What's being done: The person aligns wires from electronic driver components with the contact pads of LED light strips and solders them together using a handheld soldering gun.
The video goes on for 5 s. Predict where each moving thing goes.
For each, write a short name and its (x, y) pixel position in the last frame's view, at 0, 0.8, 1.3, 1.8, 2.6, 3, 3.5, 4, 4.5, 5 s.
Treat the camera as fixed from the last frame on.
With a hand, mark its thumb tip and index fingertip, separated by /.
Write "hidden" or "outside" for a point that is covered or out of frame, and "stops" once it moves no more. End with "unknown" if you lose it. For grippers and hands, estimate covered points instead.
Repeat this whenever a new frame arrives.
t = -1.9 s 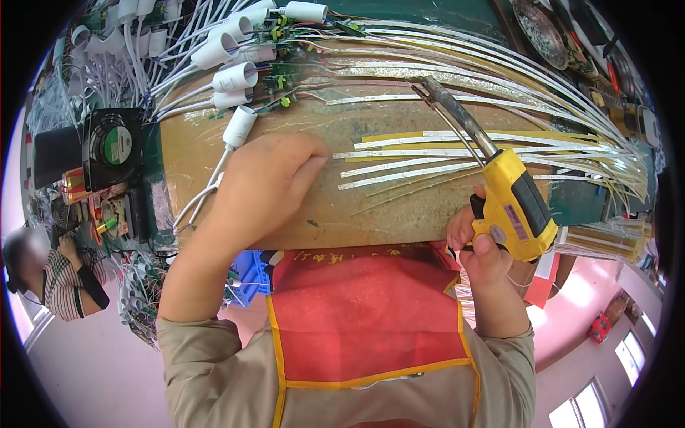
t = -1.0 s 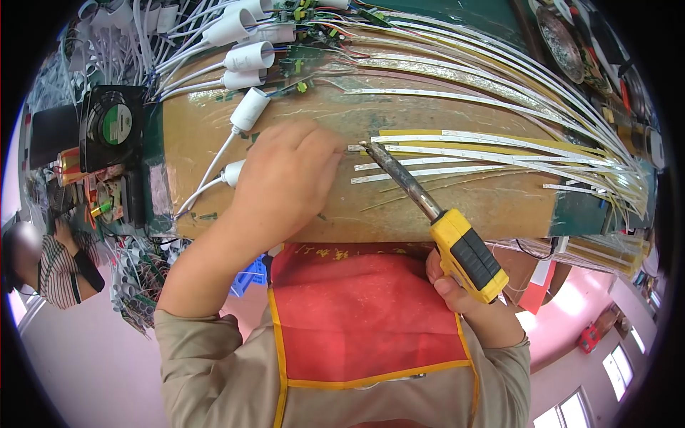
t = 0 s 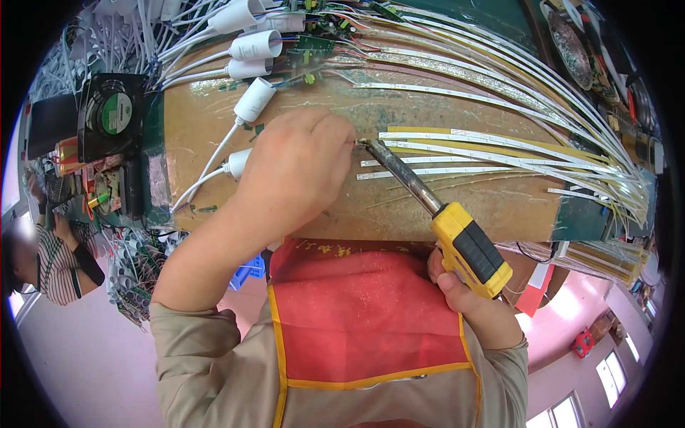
yellow soldering gun: (452, 219) (462, 222) (459, 223) (457, 223) (457, 220) (457, 222) (450, 219) (500, 217) (504, 207) (504, 205)
right hand: (429, 276)/(436, 273) (438, 279)/(441, 267) (437, 279)/(441, 265) (435, 277)/(440, 265) (434, 276)/(439, 266) (434, 277)/(438, 267) (426, 277)/(432, 267) (472, 281)/(465, 250) (475, 278)/(477, 206) (475, 277)/(472, 206)

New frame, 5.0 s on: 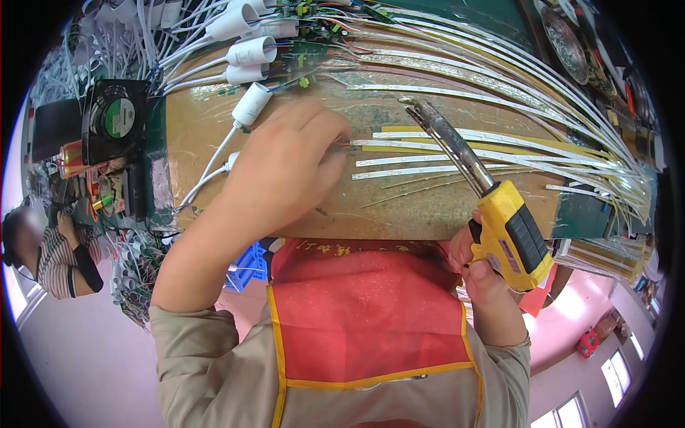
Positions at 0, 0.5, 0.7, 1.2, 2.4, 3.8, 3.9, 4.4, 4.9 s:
yellow soldering gun: (500, 201) (499, 201) (499, 201) (484, 213) (451, 220) (452, 218) (453, 219) (449, 217) (533, 196)
driver board with white cap and cable: (234, 162) (235, 160) (236, 160) (237, 159) (243, 144) (235, 165) stops
left hand: (334, 152)/(336, 136) (316, 158)/(322, 137) (318, 151)/(327, 130) (341, 142)/(338, 134) stops
right hand: (471, 274)/(469, 203) (469, 274)/(471, 203) (469, 274)/(470, 203) (455, 273)/(460, 259) (431, 273)/(437, 267) (432, 275)/(438, 269) (432, 276)/(438, 270) (430, 274)/(436, 270) (502, 260)/(503, 194)

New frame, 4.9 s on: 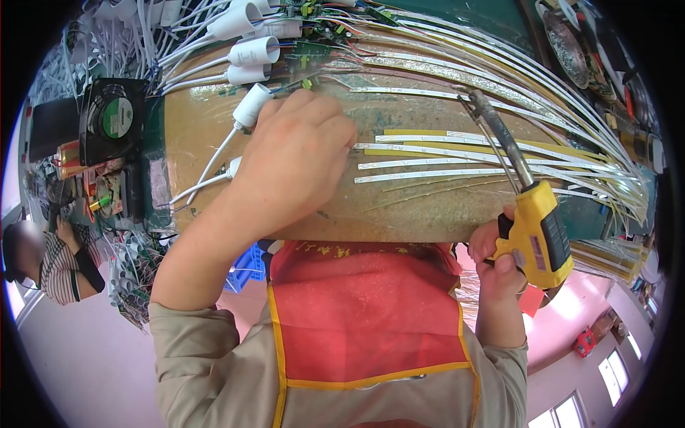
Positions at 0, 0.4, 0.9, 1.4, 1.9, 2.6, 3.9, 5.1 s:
yellow soldering gun: (534, 200) (532, 197) (533, 192) (552, 209) (552, 207) (548, 201) (561, 183) (560, 178)
driver board with white cap and cable: (236, 167) (234, 167) (234, 167) (255, 99) (227, 27) (251, 84) stops
driver board with white cap and cable: hidden hidden hidden hidden hidden outside (271, 164) hidden
white LED strip: (490, 157) (490, 157) (495, 159) (522, 126) (528, 105) (536, 104) hidden hidden
left hand: (339, 147)/(341, 141) (338, 145)/(342, 140) (340, 147)/(342, 141) (335, 136)/(336, 128) (345, 51)/(357, 38) outside (378, 201)/(404, 183) (374, 198)/(388, 189)
right hand: (503, 264)/(504, 197) (500, 260)/(500, 192) (499, 258)/(496, 191) (514, 267)/(516, 198) (516, 267)/(519, 201) (515, 260)/(514, 198) (531, 243)/(522, 179) (531, 245)/(519, 174)

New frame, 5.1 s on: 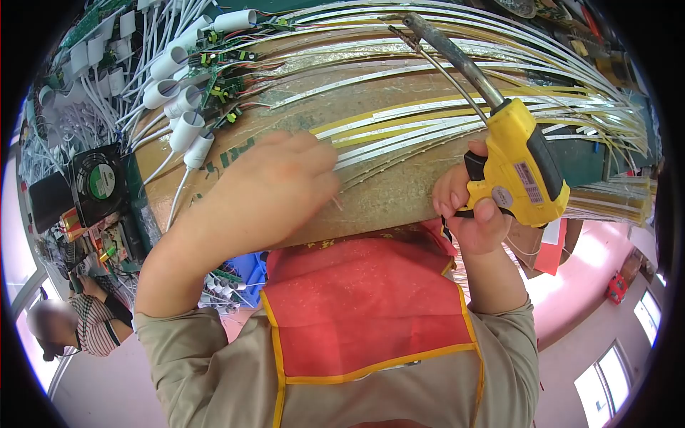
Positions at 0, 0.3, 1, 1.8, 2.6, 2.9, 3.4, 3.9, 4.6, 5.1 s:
yellow soldering gun: (510, 123) (513, 124) (487, 200) (474, 197) stops
left hand: (313, 199)/(322, 187) (314, 192)/(324, 182) (348, 135)/(356, 126) (353, 127)/(360, 118) (353, 125)/(358, 118) (353, 125)/(358, 118) (352, 124)/(358, 117) (354, 120)/(357, 116) (357, 118)/(358, 115) (358, 116)/(356, 115)
right hand: (486, 210)/(464, 132) (488, 211)/(469, 133) (456, 265)/(453, 244) (450, 250)/(450, 240) (458, 250)/(453, 243) stops

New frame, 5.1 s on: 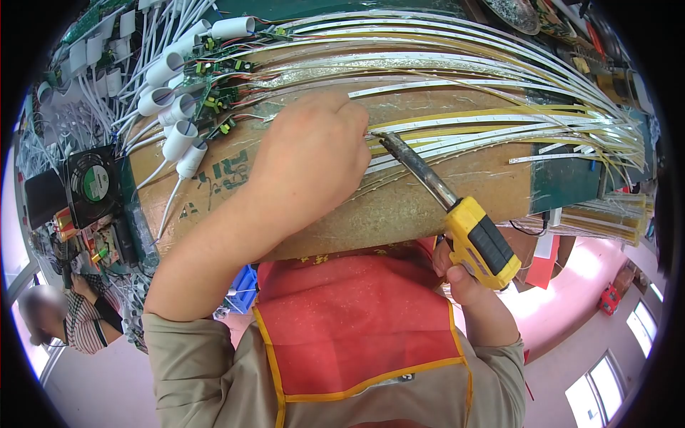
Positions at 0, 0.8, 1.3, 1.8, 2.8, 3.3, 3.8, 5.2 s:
yellow soldering gun: (463, 214) (475, 214) (477, 214) (472, 221) (447, 224) (448, 223) (448, 222) (441, 229)
right hand: (444, 268)/(442, 259) (452, 272)/(453, 259) (452, 274)/(453, 257) (449, 278)/(448, 260) (426, 275)/(429, 269) (426, 274)/(430, 270) (426, 273)/(430, 270) (420, 280)/(425, 270)

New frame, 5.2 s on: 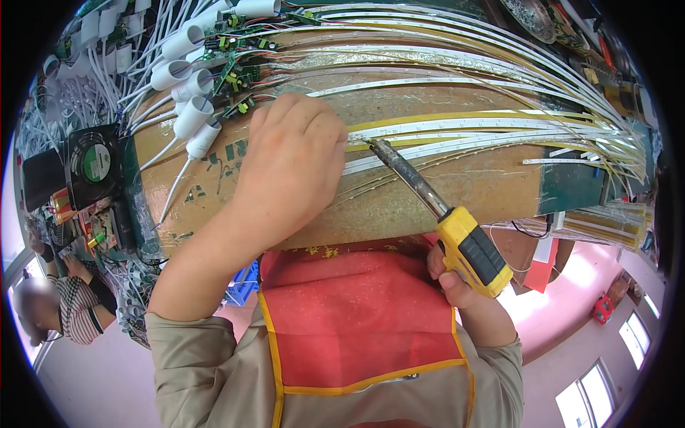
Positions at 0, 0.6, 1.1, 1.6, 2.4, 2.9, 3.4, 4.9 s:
yellow soldering gun: (456, 224) (447, 215) (487, 218) (533, 170) (529, 172) (541, 181) (543, 182) (547, 183)
driver board with white cap and cable: hidden hidden hidden hidden hidden (247, 164) hidden (202, 43)
white LED strip: (492, 123) (492, 123) (492, 123) (492, 123) (492, 123) (490, 116) (465, 56) hidden
white LED strip with yellow backing: hidden hidden hidden hidden hidden (478, 134) (478, 134) (491, 109)
right hand: (433, 274)/(437, 264) (425, 270)/(431, 263) (457, 274)/(454, 261) (503, 238)/(499, 170) (499, 239)/(495, 170) (507, 242)/(503, 175) stops

